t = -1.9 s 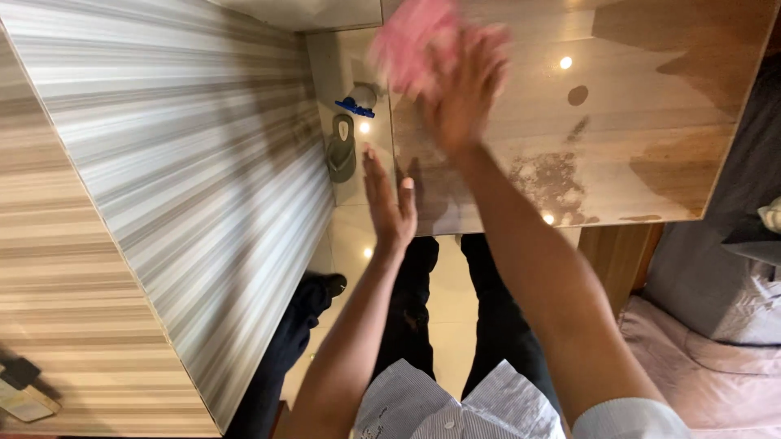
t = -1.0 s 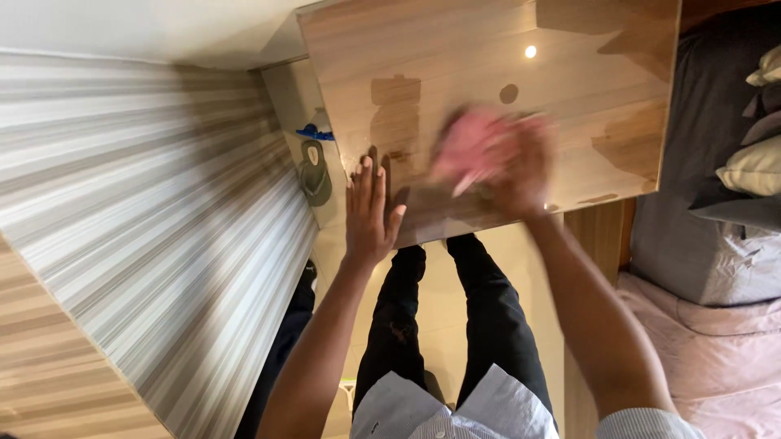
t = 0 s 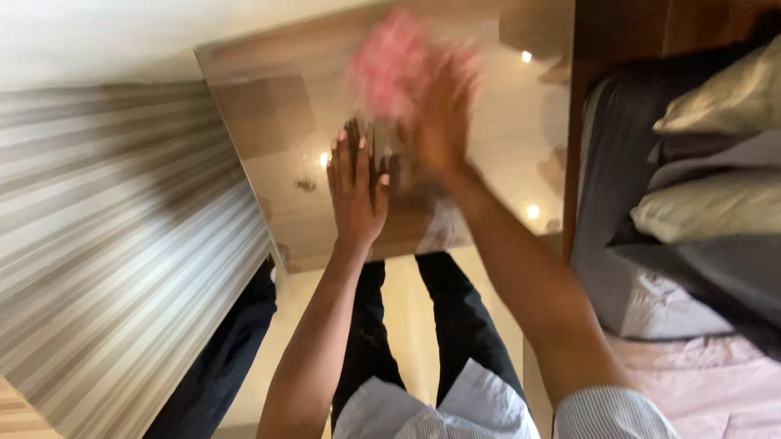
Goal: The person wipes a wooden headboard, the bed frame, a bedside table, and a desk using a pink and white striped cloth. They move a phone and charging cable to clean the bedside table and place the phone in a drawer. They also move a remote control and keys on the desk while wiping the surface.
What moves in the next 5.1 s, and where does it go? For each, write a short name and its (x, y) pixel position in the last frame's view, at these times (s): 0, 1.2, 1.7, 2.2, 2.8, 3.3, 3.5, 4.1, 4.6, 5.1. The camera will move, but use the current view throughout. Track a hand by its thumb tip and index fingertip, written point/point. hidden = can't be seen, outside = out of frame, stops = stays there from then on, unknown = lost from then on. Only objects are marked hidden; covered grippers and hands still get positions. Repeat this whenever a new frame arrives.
pink and white striped cloth: (403, 67) (331, 155) (519, 65) (487, 112) (353, 241) (288, 234) (337, 258) (396, 199) (505, 153) (382, 224)
left hand: (386, 177)/(365, 142) (348, 200)/(332, 175) (390, 195)/(388, 165) (336, 218)/(332, 195) (297, 258)/(289, 235) (272, 261)/(255, 237) (291, 261)/(276, 237) (324, 255)/(311, 231) (341, 249)/(332, 223) (323, 249)/(306, 225)
right hand: (417, 111)/(428, 66) (354, 170)/(332, 140) (513, 111)/(534, 72) (465, 156)/(490, 119) (372, 258)/(349, 243) (308, 261)/(290, 225) (364, 258)/(322, 259) (403, 245)/(401, 200) (414, 205)/(406, 180) (360, 251)/(348, 228)

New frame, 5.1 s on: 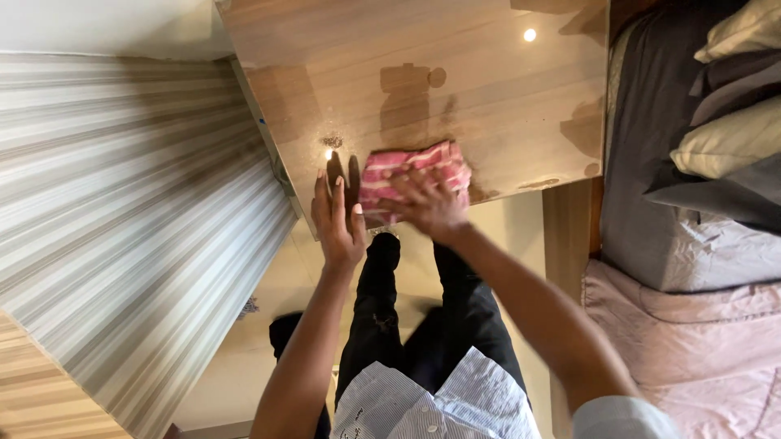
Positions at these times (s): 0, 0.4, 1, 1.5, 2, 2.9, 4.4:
pink and white striped cloth: (412, 180) (455, 105) (380, 187) (386, 192) (558, 150) (569, 438) outside
left hand: (356, 205)/(338, 179) (353, 213)/(341, 189) (326, 217)/(306, 194) (329, 230)/(314, 205) (340, 245)/(334, 218) outside outside
right hand: (390, 211)/(378, 185) (455, 131)/(456, 97) (371, 211)/(376, 168) (379, 227)/(365, 191) (539, 176)/(572, 152) outside/(558, 385) outside

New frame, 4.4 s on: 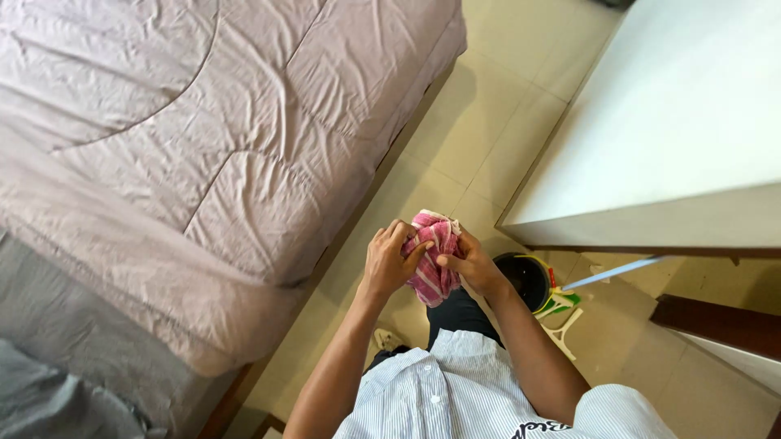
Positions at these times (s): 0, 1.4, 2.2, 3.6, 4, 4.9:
pink and white striped cloth: (432, 254) outside outside outside outside outside
left hand: (429, 245)/(412, 236) outside outside outside outside outside
right hand: (442, 252)/(431, 225) outside outside outside outside outside

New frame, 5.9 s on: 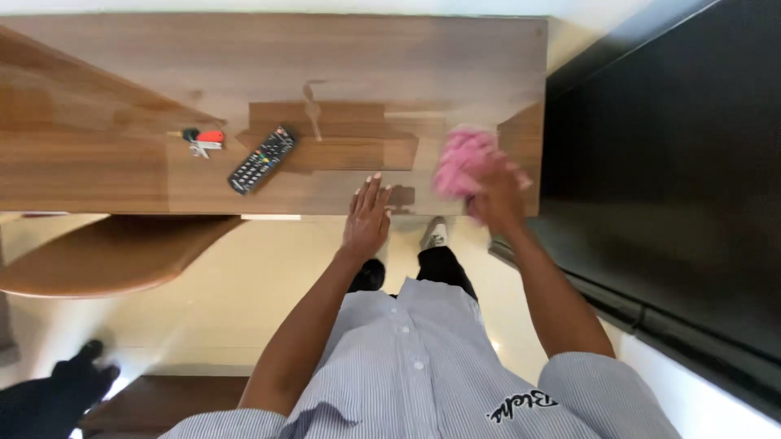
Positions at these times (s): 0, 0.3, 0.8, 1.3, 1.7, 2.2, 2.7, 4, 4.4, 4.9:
pink and white striped cloth: (476, 168) (440, 169) (447, 133) (456, 176) (457, 177) (440, 167) (442, 170) (452, 167) (451, 162) (455, 156)
left hand: (385, 215)/(387, 188) (422, 205)/(429, 179) (418, 207)/(415, 181) (435, 201)/(434, 159) (433, 173)/(422, 150) (407, 172)/(393, 151) (419, 172)/(407, 153) (419, 180)/(423, 180) (420, 186)/(414, 159) (423, 148)/(428, 126)
right hand: (467, 203)/(458, 173) (448, 205)/(446, 188) (445, 164)/(445, 123) (454, 209)/(450, 166) (465, 190)/(478, 155) (436, 189)/(439, 149) (446, 176)/(461, 130) (466, 182)/(463, 169) (451, 183)/(456, 149) (461, 157)/(473, 122)

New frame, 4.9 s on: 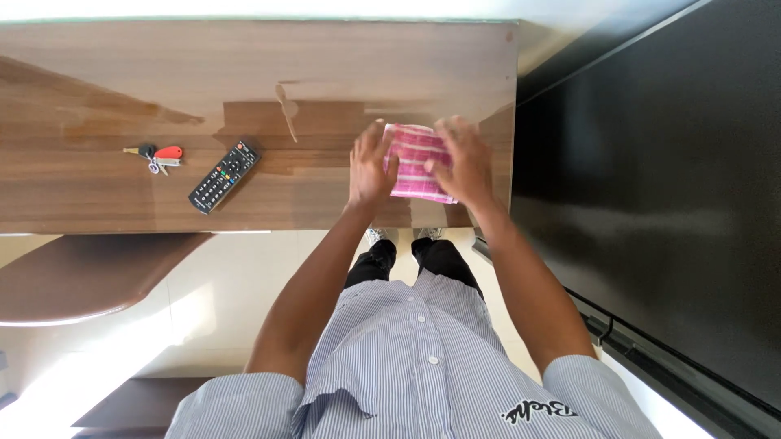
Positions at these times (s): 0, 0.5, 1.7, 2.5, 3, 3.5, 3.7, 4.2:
pink and white striped cloth: (422, 162) (424, 162) (472, 140) (418, 154) (414, 153) (430, 152) (431, 147) (406, 182)
left hand: (389, 154)/(392, 132) (391, 192)/(389, 156) (352, 188)/(342, 161) (354, 185)/(349, 159) (358, 187)/(354, 162) (363, 183)/(360, 157) (369, 189)/(364, 159) (370, 195)/(368, 167)
right hand: (428, 163)/(439, 126) (395, 207)/(392, 166) (443, 176)/(439, 145) (404, 197)/(405, 160) (400, 185)/(398, 159) (434, 139)/(450, 105) (410, 166)/(418, 126) (394, 203)/(385, 181)

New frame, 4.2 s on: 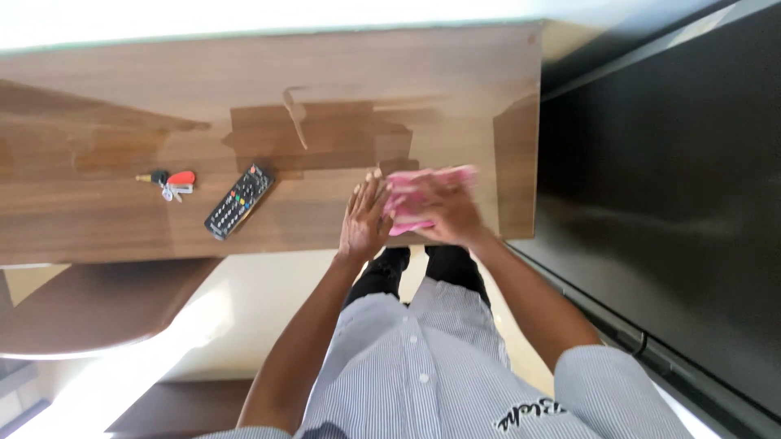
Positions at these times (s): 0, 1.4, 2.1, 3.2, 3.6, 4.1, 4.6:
pink and white striped cloth: (427, 199) (389, 132) (421, 214) (382, 174) (396, 159) (389, 158) (412, 160)
black remote control: (239, 201) (239, 201) (239, 201) (239, 201) (240, 195) (279, 181) (301, 171)
left hand: (390, 214)/(388, 186) (388, 192)/(366, 170) (370, 200)/(355, 179) (306, 248)/(302, 223) (257, 232)/(238, 212) (293, 216)/(272, 195) (309, 203)/(293, 185)
right hand: (415, 221)/(406, 200) (375, 162)/(368, 147) (419, 222)/(404, 199) (367, 193)/(375, 169) (374, 181)/(380, 152) (369, 186)/(361, 152) (400, 182)/(403, 147)

